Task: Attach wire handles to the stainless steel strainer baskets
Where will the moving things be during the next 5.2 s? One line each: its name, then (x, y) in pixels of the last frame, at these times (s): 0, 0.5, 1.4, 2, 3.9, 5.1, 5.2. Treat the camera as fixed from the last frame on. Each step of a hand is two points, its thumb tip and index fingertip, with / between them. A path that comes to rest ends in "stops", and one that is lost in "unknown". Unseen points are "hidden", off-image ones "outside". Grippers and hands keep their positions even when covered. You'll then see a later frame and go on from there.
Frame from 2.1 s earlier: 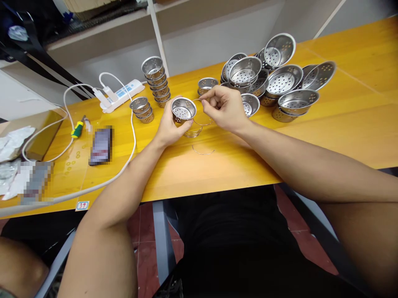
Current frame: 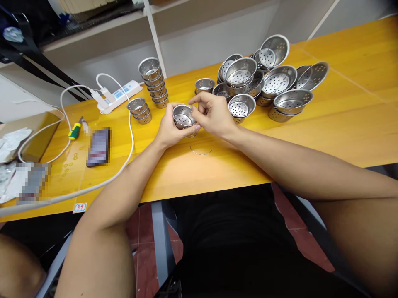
small steel strainer basket: (184, 117) (180, 118) (181, 116) (178, 110) (205, 80) stops
thin curved wire handle: (190, 108) (188, 114) (186, 117) (183, 110) hidden hidden hidden
left hand: (197, 133)/(183, 107) (192, 126)/(185, 111) (193, 129)/(184, 108) (189, 123)/(177, 100) (149, 110)/(127, 95) (153, 107)/(135, 98) (154, 108)/(136, 98)
right hand: (184, 111)/(188, 110) (187, 123)/(190, 117) (181, 123)/(189, 118) (186, 121)/(179, 111) (195, 121)/(189, 116) (192, 126)/(189, 129) (191, 126)/(189, 128)

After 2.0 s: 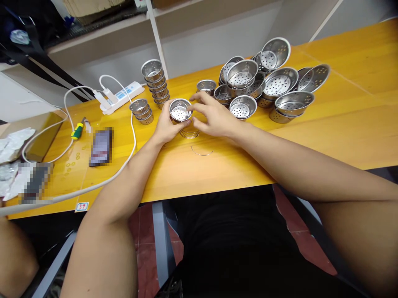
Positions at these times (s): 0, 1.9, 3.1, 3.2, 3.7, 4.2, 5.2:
small steel strainer basket: (180, 111) (207, 81) stops
small steel strainer basket: (139, 107) (139, 107) (143, 104) (143, 105) (149, 99) (174, 111) (181, 112)
thin curved wire handle: hidden hidden (188, 125) (188, 124) (193, 116) (196, 100) (193, 103)
left hand: (191, 123)/(180, 101) (151, 110)/(130, 96) (155, 107)/(137, 98) (156, 108)/(138, 99) (166, 99)/(137, 84) (194, 121)/(173, 99) (193, 124)/(181, 102)
right hand: (188, 121)/(181, 112) (197, 121)/(191, 117) (194, 127)/(191, 129) (193, 126)/(191, 129) (194, 118)/(196, 118) (194, 105)/(196, 103) (191, 106)/(191, 107)

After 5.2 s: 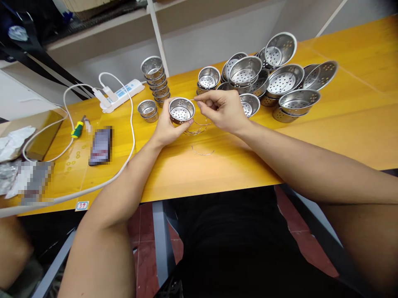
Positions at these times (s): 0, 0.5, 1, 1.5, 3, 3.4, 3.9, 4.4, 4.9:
small steel strainer basket: (182, 111) (187, 113) (187, 113) (183, 113) (180, 110) (184, 113) (194, 112) (203, 106) (203, 107)
thin curved wire handle: (194, 101) (193, 103) (193, 104) (190, 109) (187, 110) hidden hidden hidden hidden
left hand: (194, 123)/(181, 100) (201, 130)/(186, 102) (201, 130)/(186, 103) (193, 124)/(187, 107) (191, 122)/(180, 98) (195, 126)/(184, 103) (198, 132)/(185, 98) (189, 126)/(184, 107) (187, 122)/(185, 108)
right hand: (191, 104)/(192, 106) (189, 107)/(191, 108) (188, 107)/(190, 109) (189, 111)/(188, 112) (191, 118)/(185, 112) (192, 127)/(181, 120) (191, 127)/(185, 98) (197, 113)/(195, 99) (192, 121)/(188, 121)

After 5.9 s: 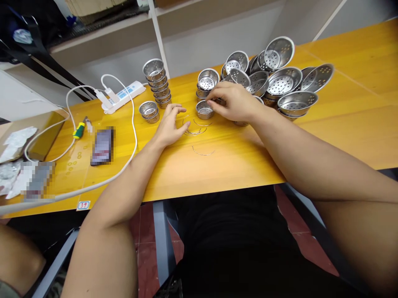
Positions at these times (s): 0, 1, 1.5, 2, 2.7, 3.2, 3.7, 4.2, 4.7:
small steel strainer basket: (149, 109) (149, 109) (148, 109) (158, 110) (176, 113) (172, 108) (181, 113) (191, 117) (186, 119)
thin curved wire handle: hidden hidden hidden (191, 129) (190, 132) (189, 130) (196, 112) (196, 107) (193, 114)
stack of steel strainer baskets: (237, 82) (234, 101) stops
left hand: (186, 125)/(185, 112) (187, 125)/(186, 113) (159, 111)/(142, 98) unknown
right hand: (207, 104)/(202, 106) (199, 120)/(196, 121) (196, 129)/(191, 127) (196, 133)/(197, 137) (195, 136)/(194, 138) (195, 133)/(195, 134) (188, 113)/(197, 111) (187, 110)/(196, 109) (194, 123)/(195, 116)

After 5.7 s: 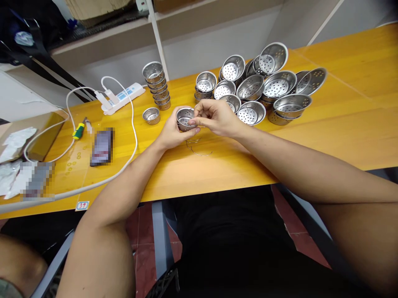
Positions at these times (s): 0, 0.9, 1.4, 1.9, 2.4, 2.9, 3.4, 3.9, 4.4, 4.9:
small steel strainer basket: (185, 118) (184, 116) (200, 100) stops
small steel strainer basket: (151, 116) (151, 116) (151, 116) (153, 115) (168, 112) (170, 114) stops
thin curved wire handle: hidden hidden hidden hidden (201, 152) (201, 152) (201, 152) (201, 152) (200, 152) (192, 144)
left hand: (199, 132)/(191, 111) (194, 131)/(184, 104) (181, 117)/(165, 97) (161, 119)/(146, 103) (177, 120)/(161, 99) (180, 122)/(165, 101) stops
right hand: (186, 127)/(195, 120) (188, 131)/(183, 124) (196, 108)/(195, 109) (198, 110)/(200, 109) (192, 140)/(190, 142) (191, 138)/(191, 139) (194, 137)/(192, 139) (191, 141)/(190, 141) (192, 140)/(190, 139) (191, 145)/(192, 146)

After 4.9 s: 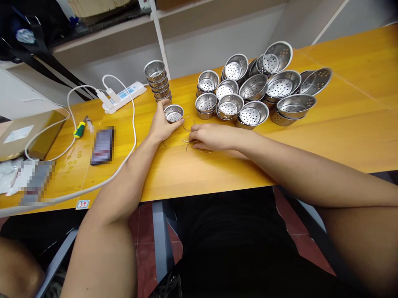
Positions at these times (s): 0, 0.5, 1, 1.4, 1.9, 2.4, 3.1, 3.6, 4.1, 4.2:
small steel strainer basket: (173, 114) (173, 114) (174, 113) (179, 110) (188, 116) (190, 118) (187, 119) (185, 117) stops
thin curved wire handle: (193, 143) (192, 141) (194, 121) (199, 110) (196, 110) (194, 110) (192, 120) (193, 114) hidden hidden
left hand: (184, 123)/(170, 100) (185, 123)/(168, 101) (189, 123)/(173, 103) (189, 125)/(174, 99) (197, 131)/(187, 107) (203, 133)/(190, 108) (199, 131)/(191, 112) (196, 128)/(187, 108) stops
right hand: (193, 145)/(193, 146) (191, 140)/(190, 142) (188, 121)/(194, 119) (193, 107)/(198, 107) (190, 111)/(196, 111) (186, 111)/(193, 112) (193, 127)/(198, 120) (191, 120)/(194, 113) (194, 129)/(187, 124) (193, 130)/(186, 124)

